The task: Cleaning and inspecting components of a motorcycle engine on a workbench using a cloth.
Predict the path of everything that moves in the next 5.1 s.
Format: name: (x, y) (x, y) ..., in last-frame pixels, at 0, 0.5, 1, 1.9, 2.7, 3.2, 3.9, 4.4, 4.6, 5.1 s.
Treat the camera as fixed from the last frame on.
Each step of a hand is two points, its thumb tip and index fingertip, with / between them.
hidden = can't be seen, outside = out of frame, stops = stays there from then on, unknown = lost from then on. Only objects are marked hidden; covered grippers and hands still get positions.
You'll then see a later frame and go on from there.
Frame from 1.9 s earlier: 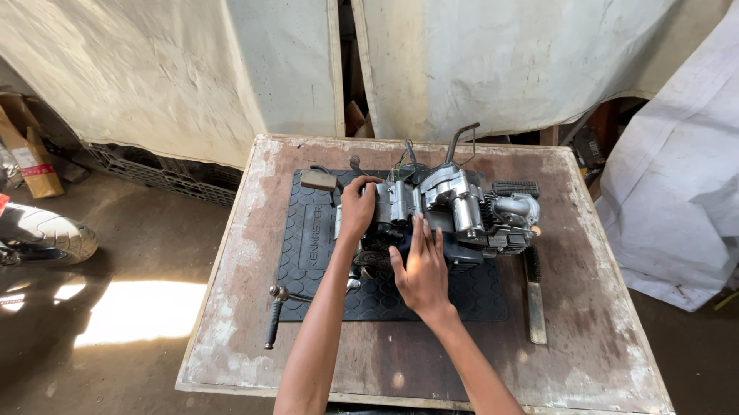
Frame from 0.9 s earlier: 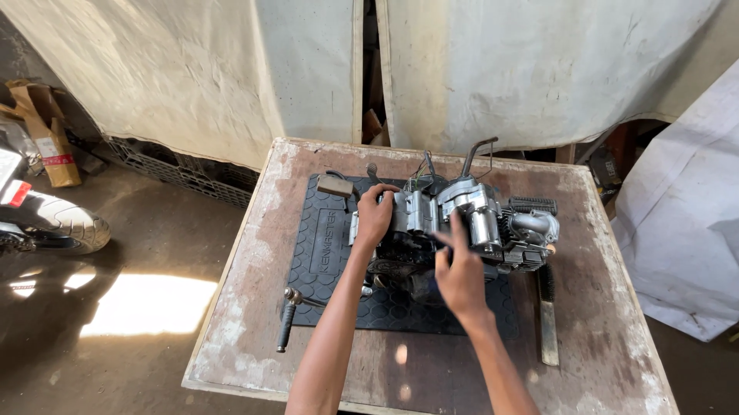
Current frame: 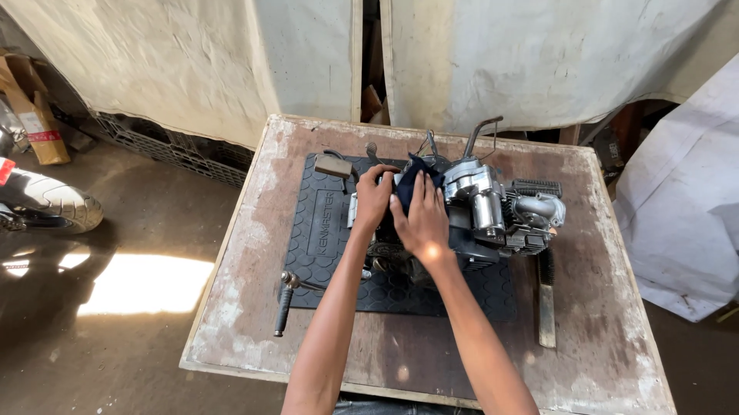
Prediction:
left hand: (387, 174)/(399, 168) (375, 171)/(393, 167) (371, 170)/(375, 150) (374, 175)/(384, 159) stops
right hand: (392, 198)/(419, 172) (393, 218)/(411, 189) (397, 219)/(411, 186) (392, 197)/(410, 174) (392, 198)/(408, 175) (390, 189)/(407, 171) (388, 194)/(407, 173) (389, 215)/(407, 189) (389, 194)/(408, 172) (389, 209)/(409, 185)

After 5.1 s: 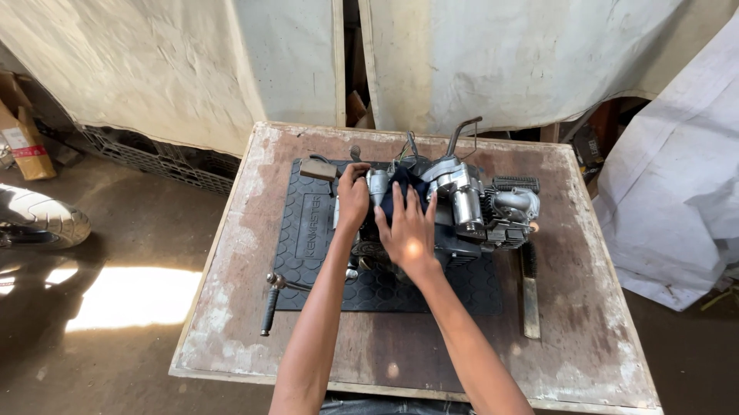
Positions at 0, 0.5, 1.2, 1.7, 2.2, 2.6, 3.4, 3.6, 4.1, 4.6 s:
dark blue cloth: (403, 190) (404, 201) (407, 195) (405, 185) (404, 180) (410, 193) (404, 175) (410, 190) (407, 181) (406, 175)
left hand: (359, 179)/(369, 163) (358, 179)/(368, 164) (361, 179)/(370, 164) (360, 178)/(369, 163) (359, 178)/(370, 164) (363, 178)/(371, 165) (444, 212)/(414, 178) (447, 233)/(419, 195) (444, 223)/(419, 184) (442, 199)/(416, 178)
right hand: (377, 207)/(396, 184) (379, 230)/(394, 202) (383, 217)/(397, 193) (380, 204)/(396, 181) (380, 195)/(396, 172) (385, 215)/(401, 189) (442, 162)/(452, 152) stops

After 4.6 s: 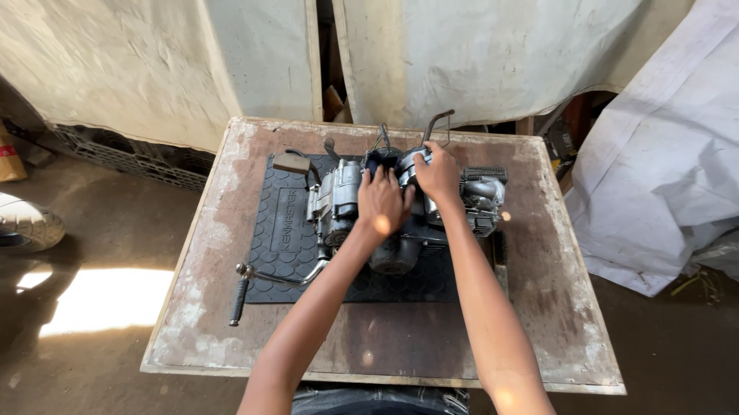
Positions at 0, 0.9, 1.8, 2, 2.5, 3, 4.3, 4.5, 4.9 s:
dark blue cloth: (379, 167) (380, 170) (379, 175) (380, 175) (379, 180) (385, 169) (377, 196) stops
left hand: (414, 191)/(390, 170) (403, 201)/(391, 173) (417, 218)/(392, 185) (418, 215)/(391, 180) (414, 222)/(391, 189) (417, 201)/(394, 173) (379, 179)/(376, 169) (372, 177)/(370, 161) (354, 189)/(373, 163)

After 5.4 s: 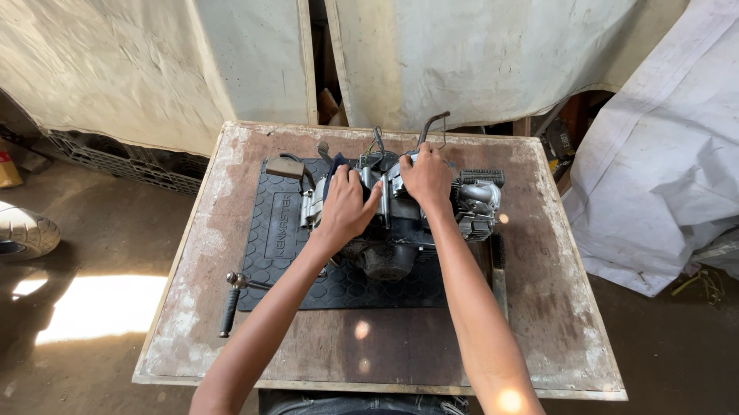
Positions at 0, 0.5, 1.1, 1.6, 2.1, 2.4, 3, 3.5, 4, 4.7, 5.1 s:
left hand: (381, 185)/(358, 180) (369, 190)/(348, 167) (380, 217)/(349, 173) (385, 205)/(351, 166) (384, 191)/(351, 159) (356, 183)/(354, 167) (350, 183)/(357, 162) (343, 171)/(349, 154) (353, 181)/(354, 156) (360, 185)/(360, 153) (358, 183)/(358, 162)

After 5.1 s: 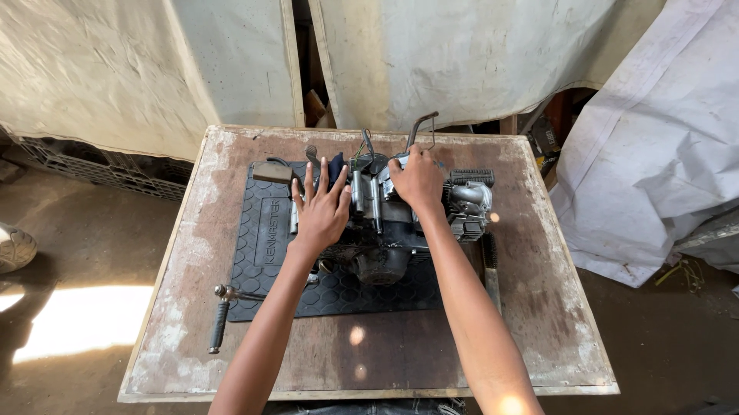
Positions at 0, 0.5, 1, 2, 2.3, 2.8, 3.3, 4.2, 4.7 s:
dark blue cloth: (331, 176) (332, 172) (333, 169) (340, 174) (339, 176) (341, 187) (342, 192) (340, 175) (347, 181)
left hand: (348, 189)/(347, 167) (344, 189)/(347, 162) (344, 188)/(342, 157) (349, 198)/(343, 168) (362, 190)/(346, 165) (365, 205)/(343, 174) (365, 206)/(342, 177) (373, 193)/(342, 165) (370, 211)/(349, 179)

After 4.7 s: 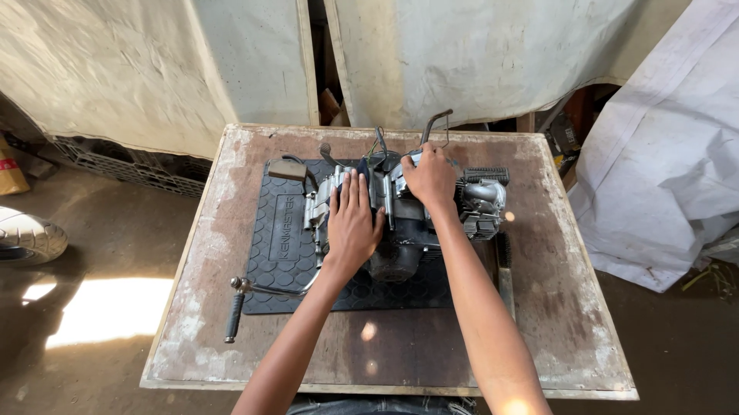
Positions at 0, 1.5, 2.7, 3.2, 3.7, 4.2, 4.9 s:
dark blue cloth: (359, 179) (373, 204) (350, 222) (327, 193) (327, 194) (341, 180) (342, 179)
left hand: (381, 209)/(362, 177) (410, 230)/(388, 197) (345, 208)/(371, 179) (387, 194)/(354, 152) (384, 206)/(341, 161) (353, 187)/(349, 154) (358, 188)/(359, 168)

